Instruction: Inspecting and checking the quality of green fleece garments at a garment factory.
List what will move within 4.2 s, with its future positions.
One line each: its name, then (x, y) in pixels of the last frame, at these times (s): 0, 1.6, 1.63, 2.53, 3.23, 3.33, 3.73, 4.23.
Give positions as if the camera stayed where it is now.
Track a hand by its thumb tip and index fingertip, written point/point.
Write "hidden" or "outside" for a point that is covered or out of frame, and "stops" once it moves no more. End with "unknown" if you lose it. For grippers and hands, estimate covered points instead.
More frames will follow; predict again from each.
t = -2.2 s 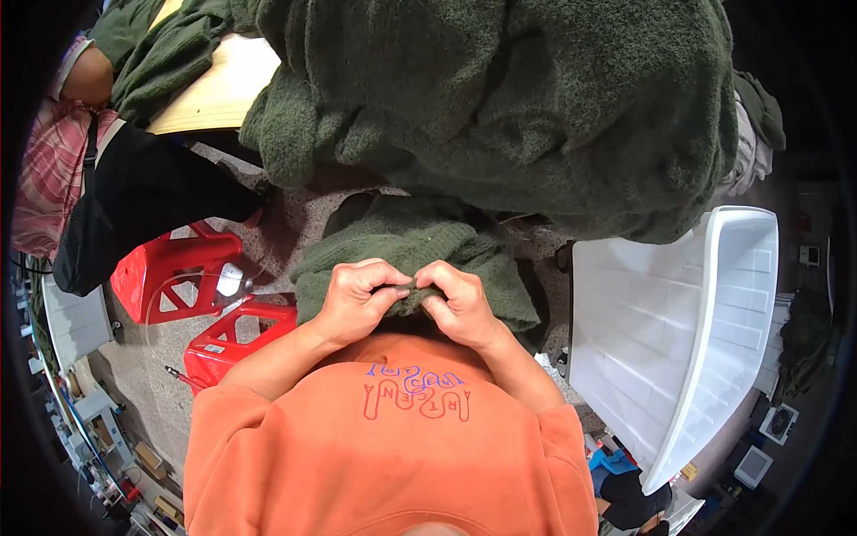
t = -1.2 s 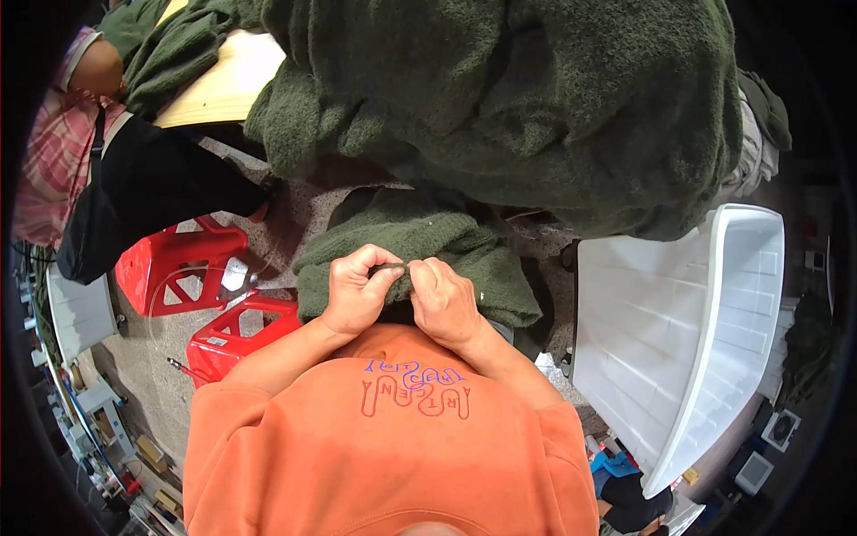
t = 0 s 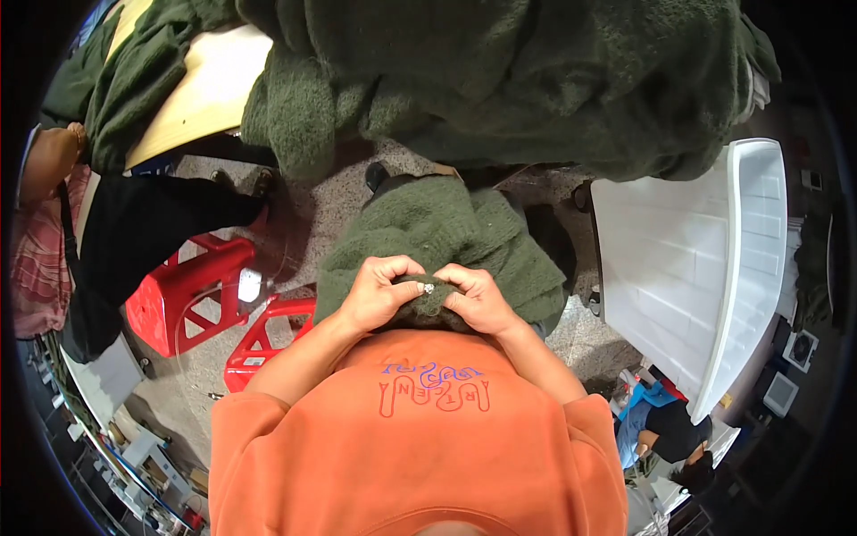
green fleece garment: (439, 244) (460, 245) (460, 246) (459, 248) (453, 245) stops
left hand: (425, 287)/(426, 284) (424, 264)/(424, 268) (425, 265)/(425, 269) (455, 281)/(454, 287) (451, 280)/(450, 285) (451, 281)/(452, 283) (442, 285)/(445, 276) (436, 281)/(440, 277)
right hand: (441, 298)/(430, 290) (484, 287)/(481, 274) (485, 284)/(481, 271) (474, 298)/(470, 294) (473, 296)/(471, 293) (471, 293)/(469, 291) (464, 286)/(457, 280) (461, 285)/(457, 276)

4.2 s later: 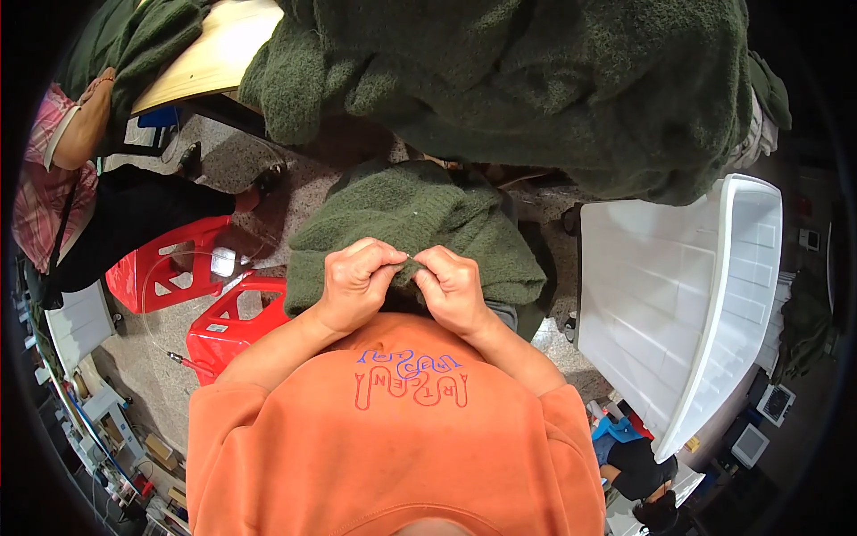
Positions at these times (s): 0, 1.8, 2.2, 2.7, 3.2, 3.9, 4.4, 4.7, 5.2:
left hand: (394, 263)/(398, 259) (388, 257)/(385, 261) (359, 234)/(356, 232) (413, 270)/(412, 264) (410, 273)/(414, 270) (401, 281)/(405, 272) (398, 269)/(399, 264) (402, 266)/(400, 262) (399, 261)/(397, 254)
right hand: (420, 272)/(416, 262) (430, 276)/(437, 246) (460, 265)/(460, 252) (421, 318)/(420, 305) (428, 281)/(425, 277) (416, 284)/(419, 269) (413, 279)/(417, 268) (416, 275)/(421, 270) (426, 269)/(422, 261)

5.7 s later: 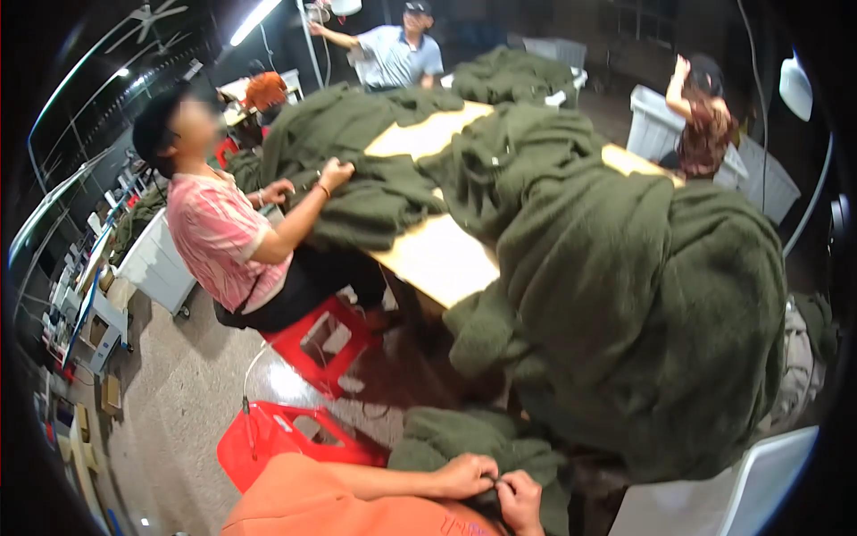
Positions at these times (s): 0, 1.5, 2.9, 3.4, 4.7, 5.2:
green fleece garment: (479, 448) (511, 455) (483, 447) (482, 447) (500, 453) (513, 458)
left hand: (489, 482)/(493, 476) (506, 455)/(502, 460) (494, 477)/(498, 473) (495, 474)/(500, 470) (483, 477)/(487, 477) (488, 484)/(486, 484)
right hand: (498, 485)/(500, 482) (526, 490)/(522, 481) (501, 480)/(503, 474) (501, 484)/(497, 482) (492, 493)/(501, 476) (497, 478)/(499, 477)

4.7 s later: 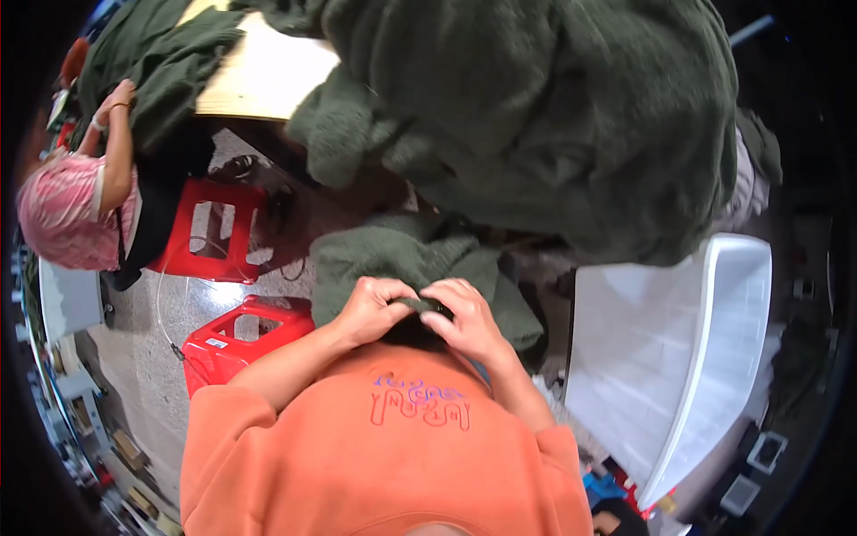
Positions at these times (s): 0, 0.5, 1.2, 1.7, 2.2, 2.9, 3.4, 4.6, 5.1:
green fleece garment: (418, 268) (435, 269) (438, 272) (442, 274) (441, 275) (424, 266) (404, 263) (394, 299) (424, 292)
left hand: (411, 305)/(415, 302) (419, 311)/(418, 312) (387, 275)/(392, 270) (429, 306)/(432, 306) (421, 303)/(424, 306) (419, 297)/(424, 292) (422, 296)/(429, 289) (432, 257)/(424, 244) (393, 215)/(402, 208)
right hand: (430, 321)/(430, 296) (427, 301)/(429, 298) (455, 309)/(459, 295) (444, 325)/(438, 318) (435, 324)/(434, 316) (428, 302)/(426, 294) (429, 303)/(429, 299) (427, 339)/(419, 337) (413, 363)/(413, 353)

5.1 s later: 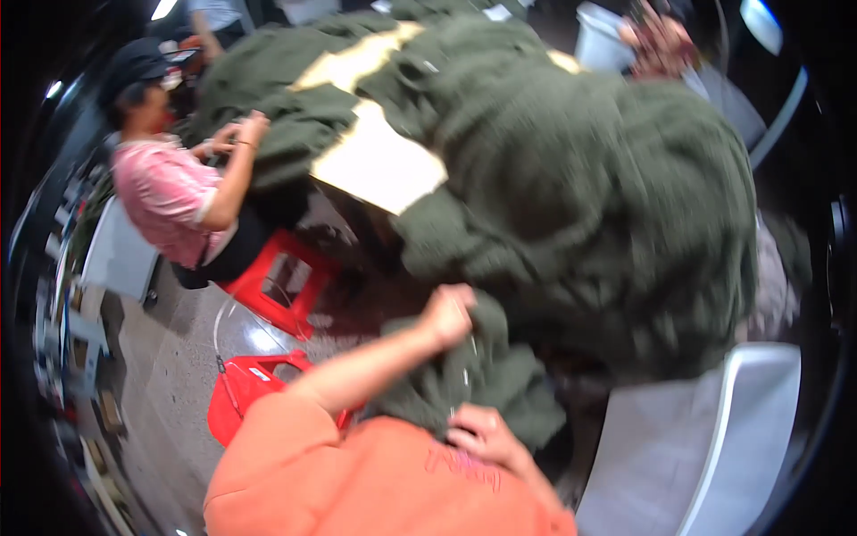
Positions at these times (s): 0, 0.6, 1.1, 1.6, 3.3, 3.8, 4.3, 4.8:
green fleece garment: (475, 379) (535, 351) (560, 492) hidden hidden hidden hidden hidden
green fleece garment: (623, 181) (623, 181) (623, 181) (682, 217) (440, 361) (499, 411) (490, 343) (506, 328)
left hand: (464, 313)/(472, 309) (451, 198)/(482, 174) (594, 351)/(589, 337) (649, 235)/(635, 231) (368, 300)/(365, 276) (427, 365)/(466, 334) (519, 318)/(529, 315) (496, 339)/(519, 304)
right hand: (451, 434)/(454, 426) (558, 418)/(581, 409) (490, 492)/(491, 490) (521, 462)/(530, 453) (522, 456)/(523, 419) (544, 491)/(542, 452) (467, 418)/(477, 390) (463, 381)/(474, 354)

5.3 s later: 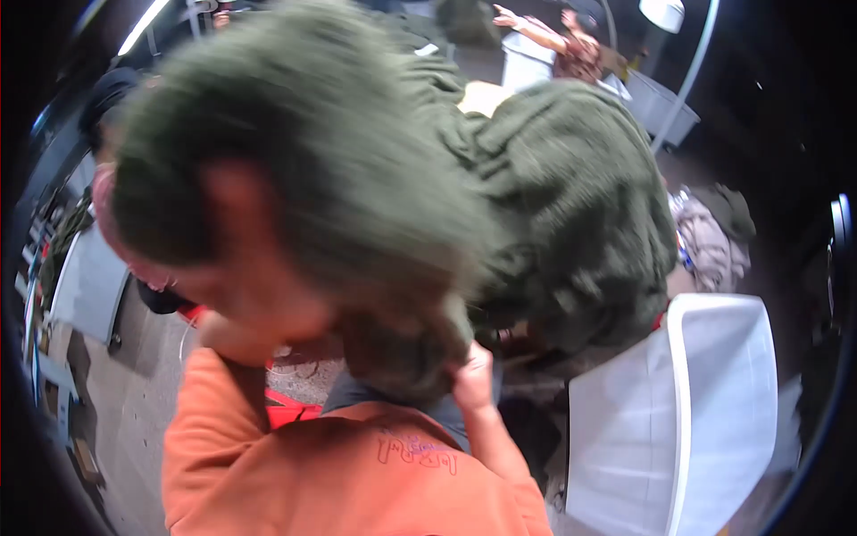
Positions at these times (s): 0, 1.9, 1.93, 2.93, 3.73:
green fleece garment: (335, 214) (402, 369) (404, 367) (403, 367) (414, 356)
left hand: (258, 183)/(208, 111) (360, 373)/(362, 367) (367, 365)/(371, 357) (368, 321)/(365, 317) (415, 398)/(405, 393)
right hand: (446, 361)/(440, 347) (441, 413)/(447, 390) (434, 415)/(442, 393) (475, 399)/(477, 388) (453, 417)/(458, 406)

